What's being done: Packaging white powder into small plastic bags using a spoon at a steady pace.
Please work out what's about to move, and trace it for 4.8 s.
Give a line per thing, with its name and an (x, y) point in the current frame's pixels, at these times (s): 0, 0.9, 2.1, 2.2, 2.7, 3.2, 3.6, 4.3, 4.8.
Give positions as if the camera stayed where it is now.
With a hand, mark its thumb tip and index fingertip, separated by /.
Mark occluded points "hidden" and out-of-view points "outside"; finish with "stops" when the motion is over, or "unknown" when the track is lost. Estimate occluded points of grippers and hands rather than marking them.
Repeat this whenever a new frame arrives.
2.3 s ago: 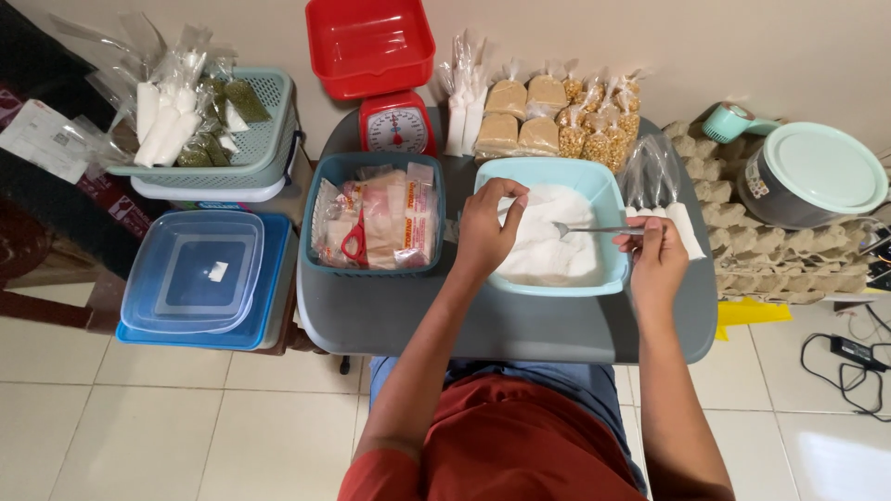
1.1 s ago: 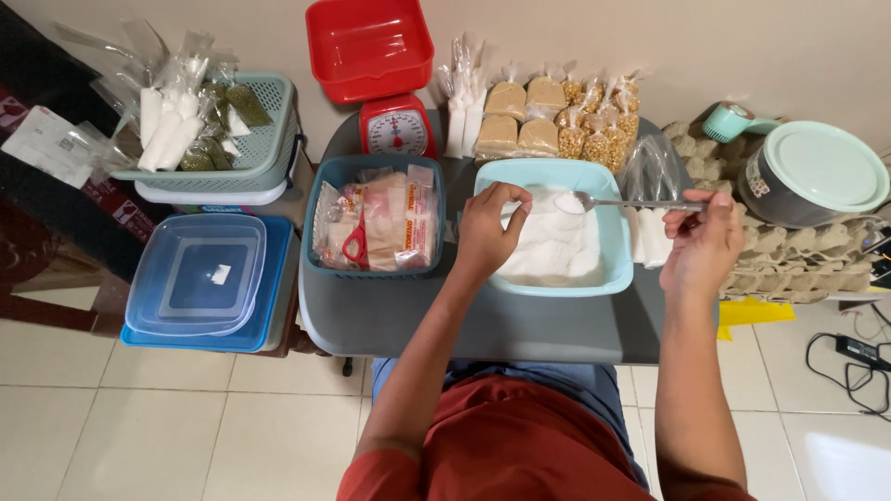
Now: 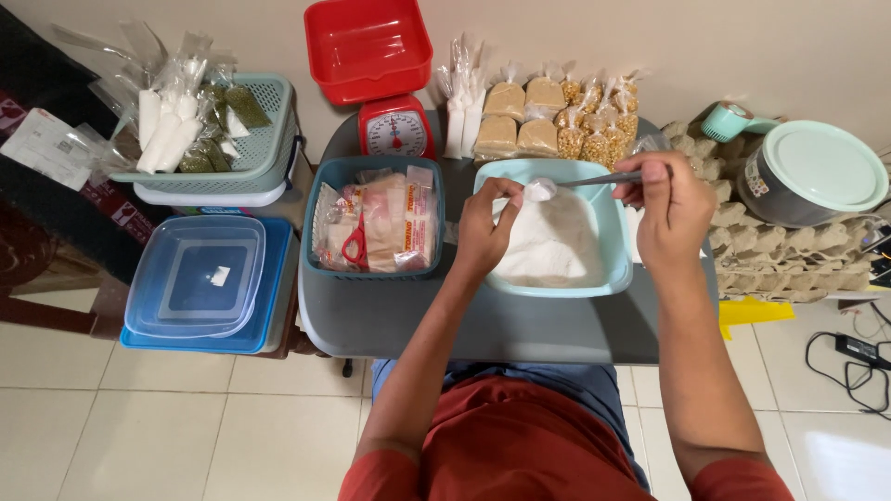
long metal spoon: (592, 181) (623, 186) (593, 215) (593, 215) (623, 206) (625, 201) (615, 201) (596, 189) (631, 183)
small narrow clear plastic bag: (510, 203) (490, 195) (507, 208) (507, 208) (510, 208) (511, 209) (513, 211) (513, 211) (504, 206)
left hand: (516, 197)/(519, 197) (492, 186)/(493, 183) (522, 199)/(522, 195) (523, 199)/(522, 196) (523, 202)/(524, 198) (522, 203)/(522, 206) (524, 203)/(522, 207) (527, 209)/(526, 205) (515, 196)/(517, 198)
right hand: (652, 157)/(620, 167) (707, 172)/(677, 174) (658, 207)/(628, 206) (663, 210)/(632, 206) (709, 208)/(676, 199) (722, 190)/(689, 193) (708, 184)/(673, 187) (665, 158)/(627, 172) (736, 180)/(698, 178)

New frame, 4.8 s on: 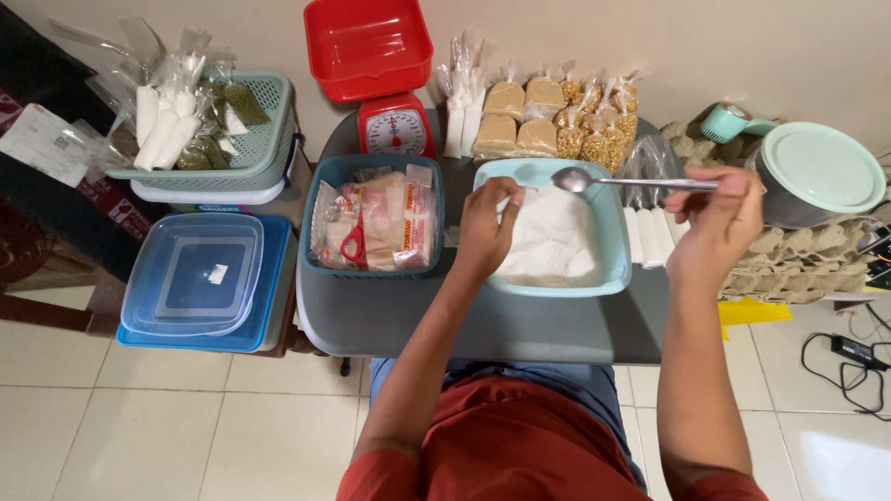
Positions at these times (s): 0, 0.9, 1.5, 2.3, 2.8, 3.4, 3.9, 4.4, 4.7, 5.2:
long metal spoon: (633, 182) (589, 223) (581, 222) (625, 205) (626, 204) (609, 200) (598, 181) (633, 188) (618, 230) (597, 235)
left hand: (517, 195)/(519, 197) (528, 204)/(526, 198) (528, 205)/(525, 200) (527, 205)/(526, 200) (525, 205)/(529, 206) (532, 210)/(530, 206) (520, 199)/(520, 202) stops
right hand: (739, 180)/(700, 177) (642, 208)/(617, 216) (632, 207)/(607, 209) (714, 208)/(679, 198) (721, 194)/(685, 194) (694, 176)/(658, 181) (653, 158)/(621, 169) (724, 178)/(691, 180) (689, 212)/(657, 223) (654, 219)/(628, 229)

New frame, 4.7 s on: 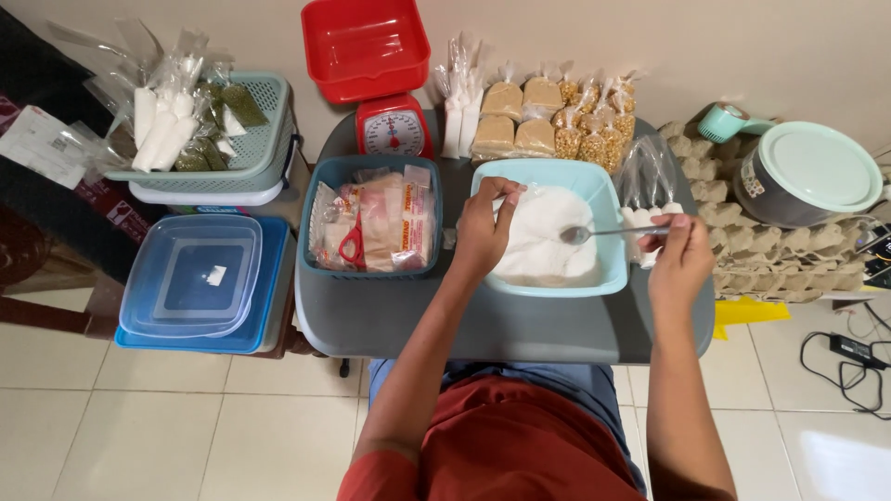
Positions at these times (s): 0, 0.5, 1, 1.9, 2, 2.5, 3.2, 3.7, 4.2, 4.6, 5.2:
long metal spoon: (617, 231) (596, 235) (604, 233) (617, 199) (614, 197) (594, 187) (605, 174) (625, 172) (603, 204) (588, 223) (586, 220)
small narrow clear plastic bag: (501, 203) (501, 204) (503, 205) (510, 208) (510, 208) (509, 208) (489, 194) (470, 178) (475, 168) (513, 200) (508, 203)
left hand: (515, 193)/(515, 194) (515, 195)/(515, 195) (518, 197)/(518, 198) (522, 202)/(521, 204) (522, 204)/(521, 205) (521, 203)/(520, 204) (496, 185)/(496, 186) (465, 163)/(463, 159) (475, 159)/(483, 150) (531, 190)/(530, 189) (523, 197)/(524, 195)
right hand: (687, 213)/(655, 223) (652, 220)/(627, 229) (680, 223)/(648, 226) (712, 183)/(675, 188) (708, 180)/(673, 186) (672, 151)/(635, 167) (699, 169)/(661, 168) (728, 173)/(690, 172) (673, 182)/(642, 193) (642, 203)/(617, 213) (653, 206)/(624, 209)

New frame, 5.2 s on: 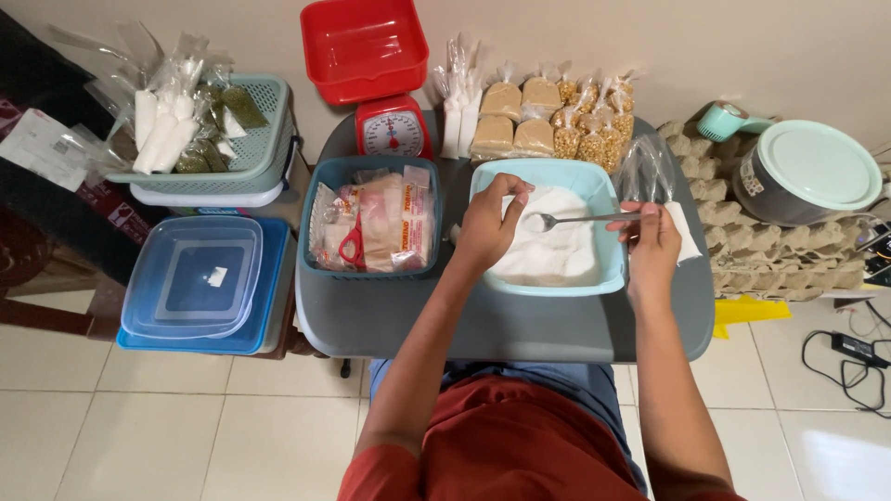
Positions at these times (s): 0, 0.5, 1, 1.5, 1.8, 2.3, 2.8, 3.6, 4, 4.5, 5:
long metal spoon: (586, 218) (634, 202) (633, 200) (615, 201) (603, 198) (590, 178) (603, 178) (608, 207) (581, 205) (583, 209) (631, 194)
left hand: (523, 196)/(523, 194) (526, 199)/(527, 197) (529, 201)/(528, 204) (529, 203)/(527, 207) (532, 205)/(531, 203) (515, 194)/(518, 191) (509, 191)/(509, 193) (506, 185)/(509, 181) (520, 193)/(520, 189) (521, 195)/(520, 192) (521, 198)/(522, 200)
right hand: (653, 205)/(623, 208) (726, 196)/(694, 197) (729, 189)/(696, 190) (706, 179)/(672, 184) (691, 165)/(652, 176) (653, 157)/(620, 169) (698, 174)/(662, 172) (680, 192)/(651, 196) (634, 194)/(610, 198) (650, 201)/(622, 200) (721, 190)/(687, 187)

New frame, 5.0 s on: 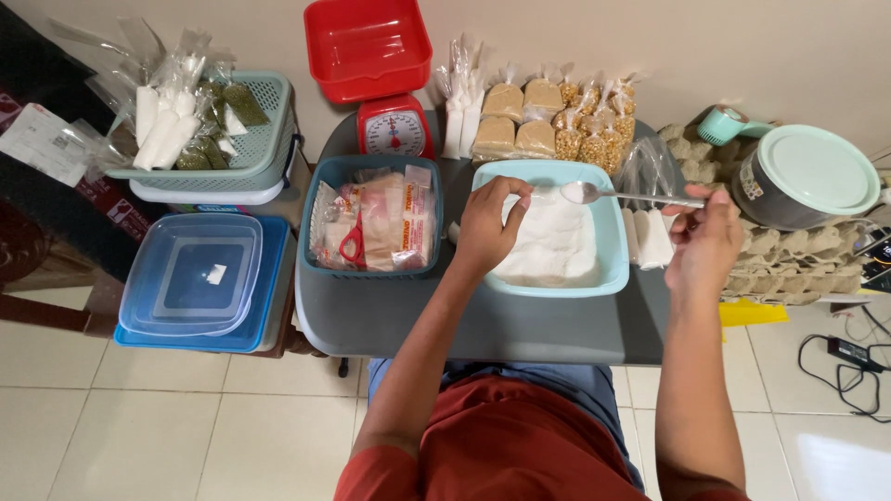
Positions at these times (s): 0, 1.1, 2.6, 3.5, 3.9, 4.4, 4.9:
long metal spoon: (633, 196) (600, 190) (616, 187) (576, 215) (582, 215) (622, 207) (624, 200)
small narrow clear plastic bag: (512, 202) (513, 208) (451, 180) (508, 201) (504, 201) (510, 203) (511, 204)
left hand: (524, 199)/(525, 200) (528, 205)/(527, 203) (435, 157)/(435, 157) (524, 190)/(522, 190) (521, 189)/(520, 191) (524, 195)/(524, 196) (527, 196)/(524, 201)
right hand: (724, 193)/(690, 190) (682, 153)/(645, 165) (697, 180)/(668, 182) (622, 204)/(602, 206) (643, 204)/(616, 204) (706, 205)/(674, 199) (718, 187)/(681, 189)

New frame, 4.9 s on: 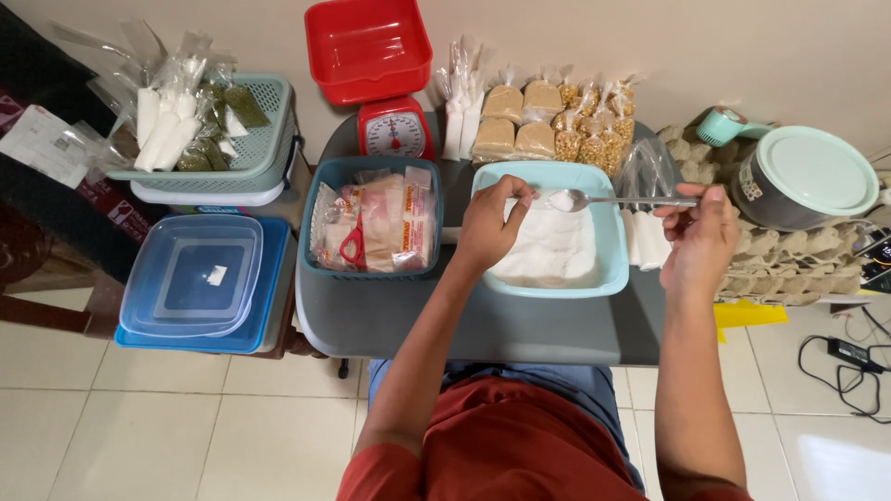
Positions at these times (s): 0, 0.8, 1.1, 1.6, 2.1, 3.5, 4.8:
long metal spoon: (625, 200) (604, 195) (593, 185) (582, 180) (616, 174) (621, 207) (637, 203)
small narrow clear plastic bag: (512, 205) (512, 207) (510, 205) (502, 196) (462, 183) (507, 198) (516, 205)
left hand: (528, 197)/(524, 202) (526, 202)/(526, 199) (523, 199)/(524, 196) (507, 186)/(510, 186) (456, 157)/(456, 159) (530, 186)/(525, 182) (531, 196)/(530, 199)
right hand: (719, 188)/(682, 189) (693, 171)/(654, 176) (670, 157)/(631, 169) (645, 176)/(614, 180) (717, 169)/(678, 175) (685, 200)/(655, 204) (730, 194)/(695, 196)

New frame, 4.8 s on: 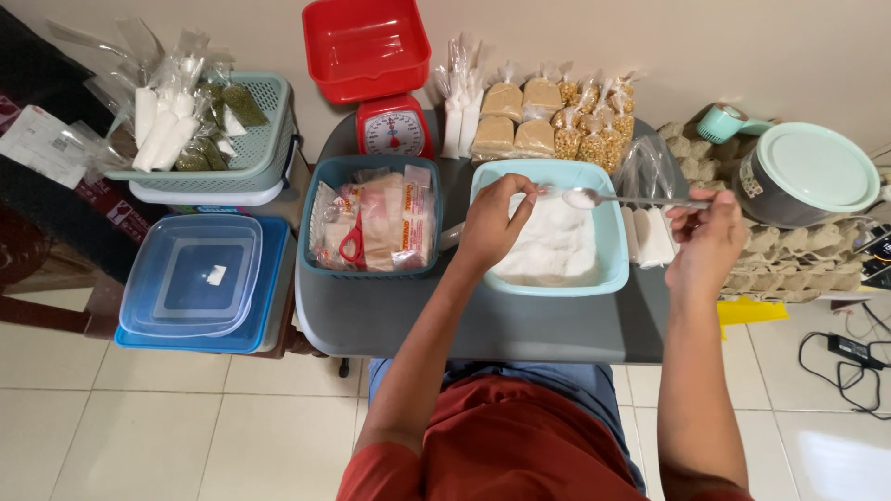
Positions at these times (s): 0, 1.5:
long metal spoon: (638, 200) (597, 173)
right hand: (731, 191)/(696, 194) (671, 139)/(633, 157)

